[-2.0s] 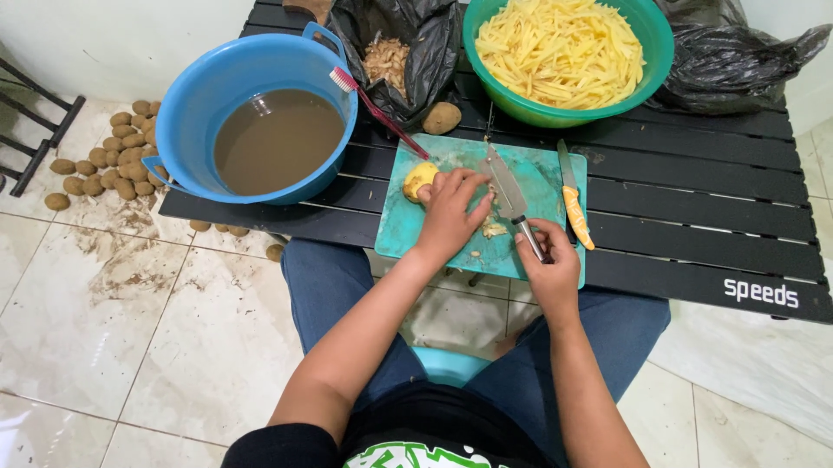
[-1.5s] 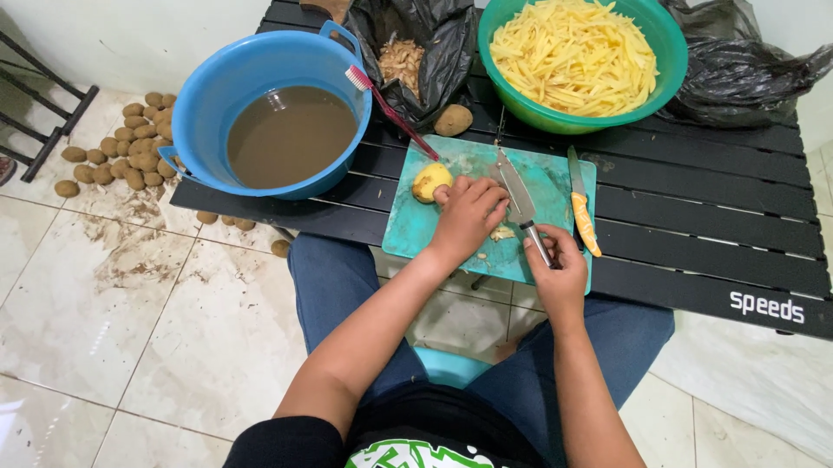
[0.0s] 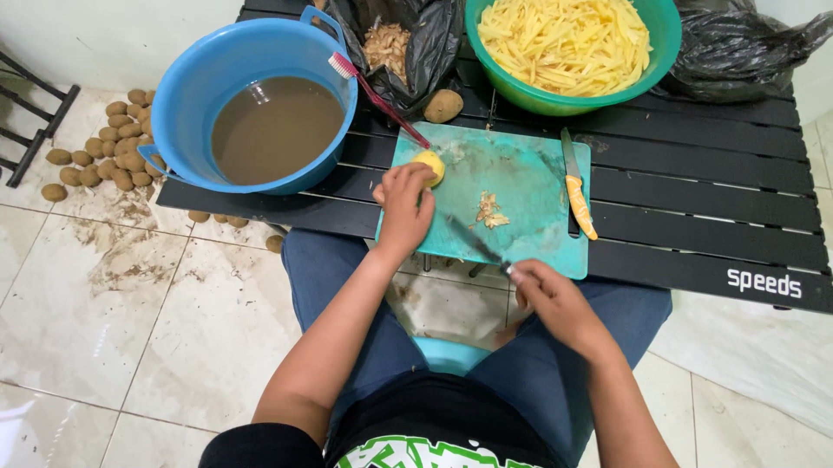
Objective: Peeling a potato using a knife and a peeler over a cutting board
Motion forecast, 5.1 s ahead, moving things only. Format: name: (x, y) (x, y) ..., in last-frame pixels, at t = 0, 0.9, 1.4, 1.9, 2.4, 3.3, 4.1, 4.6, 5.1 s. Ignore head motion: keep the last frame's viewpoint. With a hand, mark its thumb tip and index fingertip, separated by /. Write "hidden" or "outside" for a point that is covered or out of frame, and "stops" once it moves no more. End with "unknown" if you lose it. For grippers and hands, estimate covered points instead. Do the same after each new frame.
peeled yellow potato: (427, 169) (427, 169) (427, 169) (427, 169) (421, 171) (442, 192) (455, 172) (464, 178) (462, 194)
steel knife-shaped peeler with dark handle: (489, 251) (488, 253) (505, 252) (504, 239) (535, 213) (522, 215) (512, 203) (479, 213) (489, 194)
left hand: (426, 193)/(434, 178) (425, 191)/(432, 184) (423, 191)/(433, 188) (424, 192)/(432, 187) (402, 175)/(404, 163) (456, 209)/(441, 157) (456, 162)/(458, 144) (443, 165)/(457, 172) (448, 171)/(462, 177)
right hand: (519, 276)/(505, 271) (512, 283)/(510, 273) (528, 281)/(527, 274) (523, 269)/(523, 260) (557, 244)/(544, 239) (531, 241)/(521, 241) (527, 237)/(526, 223) (490, 236)/(498, 225) (499, 217)/(507, 210)

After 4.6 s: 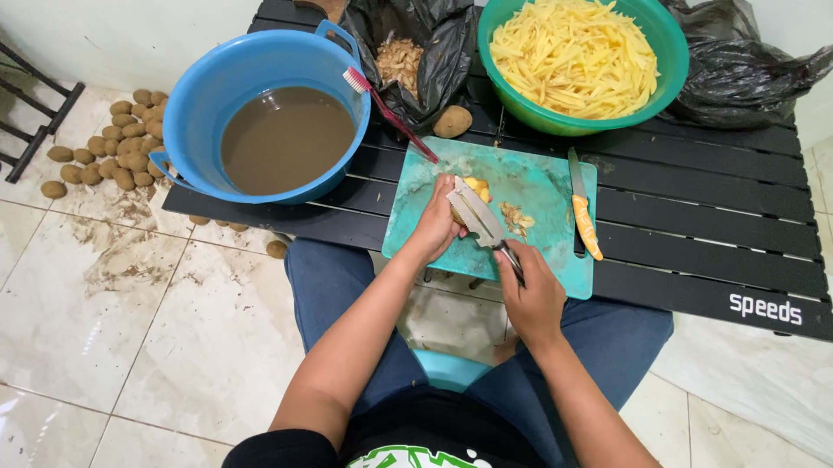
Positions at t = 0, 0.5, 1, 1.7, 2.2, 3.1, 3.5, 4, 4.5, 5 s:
peeled yellow potato: (472, 194) (470, 210) (468, 193) (473, 207) (466, 208) (460, 207) (469, 209) (465, 212) (476, 216) (460, 206)
steel knife-shaped peeler with dark handle: (487, 230) (497, 211) (480, 226) (504, 189) (497, 211) (489, 224) (510, 198) (490, 225) (513, 192) (488, 216)
left hand: (451, 179)/(464, 187) (456, 186)/(469, 192) (443, 176)/(464, 186) (459, 187)/(471, 183) (458, 190)/(467, 186) (450, 188)/(460, 185) (457, 191)/(472, 187) (455, 192)/(469, 190) (464, 196)/(478, 196) (450, 184)/(463, 189)
right hand: (497, 254)/(505, 243) (506, 235)/(514, 228) (492, 246)/(500, 238) (492, 215)/(497, 217) (504, 244)/(512, 238) (500, 248)/(508, 236) (519, 222)/(523, 221) (502, 248)/(505, 245) (525, 221)/(527, 222) (495, 243)/(503, 240)

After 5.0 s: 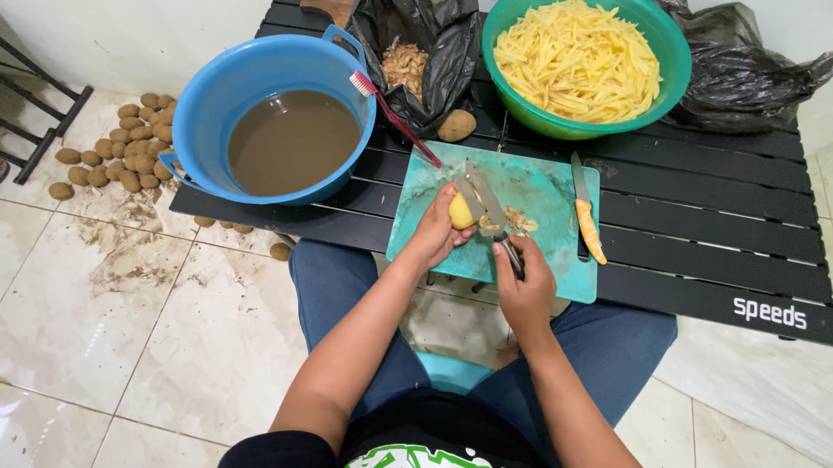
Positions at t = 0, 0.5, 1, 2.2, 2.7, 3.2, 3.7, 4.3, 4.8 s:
steel knife-shaped peeler with dark handle: (493, 218) (485, 223) (515, 194) (512, 211) (505, 215) (521, 213) (512, 216) (491, 227) (517, 208)
left hand: (455, 187)/(467, 192) (449, 189)/(463, 198) (455, 188)/(469, 197) (466, 198)/(472, 190) (443, 182)/(471, 182) (483, 230)/(474, 173) (456, 191)/(473, 175) (450, 187)/(476, 198) (463, 198)/(483, 194)
right hand: (500, 245)/(508, 242) (495, 250)/(505, 248) (528, 217)/(529, 228) (523, 241)/(521, 245) (517, 246)/(516, 251) (529, 240)/(530, 246) (523, 244)/(524, 248) (500, 253)/(513, 253) (527, 234)/(533, 243)

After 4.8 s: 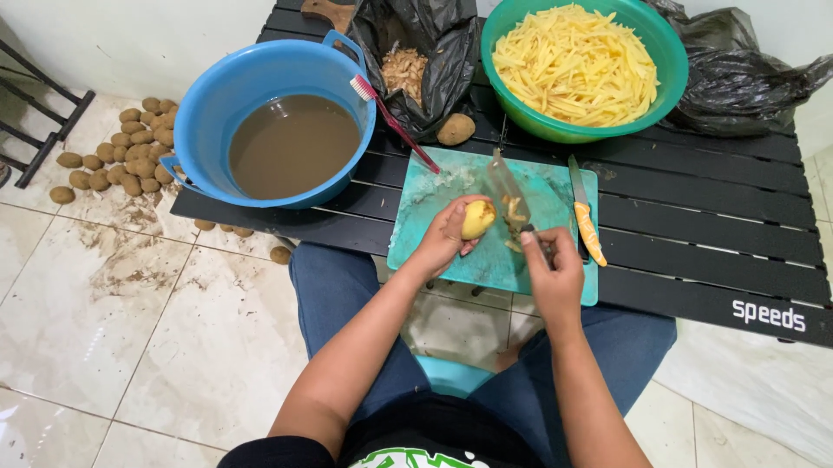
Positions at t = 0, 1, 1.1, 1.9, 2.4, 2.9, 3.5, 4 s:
steel knife-shaped peeler with dark handle: (515, 211) (505, 240) (504, 241) (504, 239) (513, 232) (502, 221) (497, 234) (513, 224)
right hand: (525, 237)/(531, 245) (516, 267)/(524, 275) (515, 268)/(524, 276) (517, 269)/(522, 278) (523, 260)/(527, 268) (512, 250)/(518, 258) (506, 260)/(514, 268) (527, 250)/(530, 260)

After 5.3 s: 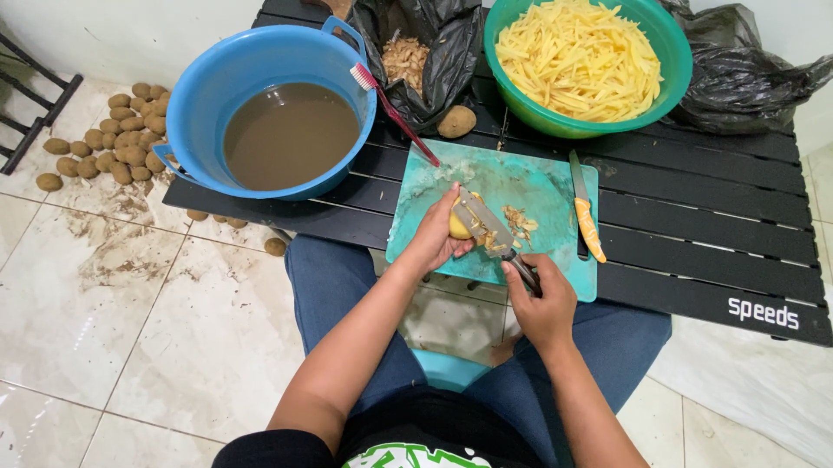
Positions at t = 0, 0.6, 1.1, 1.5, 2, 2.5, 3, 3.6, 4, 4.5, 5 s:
peeled yellow potato: (463, 218) (468, 225) (476, 225) (470, 224) (462, 217) (472, 226) (459, 223) (465, 220) (470, 207) (460, 212) (481, 224)
steel knife-shaped peeler with dark handle: (495, 238) (500, 234) (514, 217) (500, 235) (503, 237) (514, 212) (490, 244) (517, 221) (519, 225) (494, 234) (523, 209)
left hand: (459, 186)/(474, 206) (464, 196)/(476, 209) (467, 197)/(483, 209) (462, 195)/(479, 203) (456, 185)/(470, 202) (470, 192)/(480, 209) (462, 191)/(469, 213) (453, 183)/(483, 203) (474, 204)/(464, 192) (454, 187)/(475, 204) (474, 204)/(492, 201)
right hand: (507, 264)/(519, 264) (515, 260)/(521, 268) (526, 245)/(531, 254) (515, 260)/(522, 269) (516, 261)/(526, 263) (524, 240)/(531, 246) (505, 267)/(514, 270) (527, 247)/(532, 252) (529, 254)/(530, 260) (506, 258)/(514, 266) (538, 234)/(542, 243)

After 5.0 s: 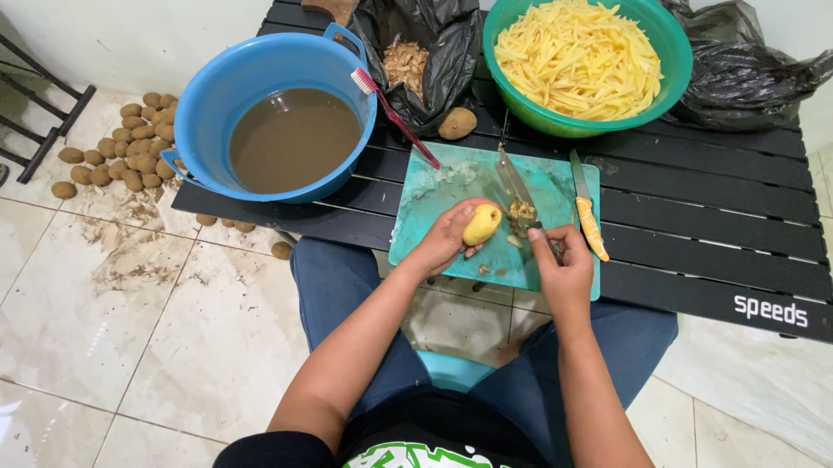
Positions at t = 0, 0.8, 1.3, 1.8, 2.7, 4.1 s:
peeled yellow potato: (482, 224) (476, 219) (475, 224) (482, 223) (475, 227) (464, 213)
steel knife-shaped peeler with dark handle: (523, 208) (512, 205) (506, 238) (520, 228) (511, 240) (514, 225)
left hand: (474, 204)/(492, 201) (463, 198)/(486, 200) (466, 203)/(475, 192) (473, 209)/(487, 205) (469, 206)/(479, 208) (455, 188)/(469, 200)
right hand: (538, 232)/(542, 242) (525, 232)/(529, 244) (519, 264)/(529, 273) (536, 252)/(541, 258) (526, 266)/(537, 269) (526, 252)/(531, 256)

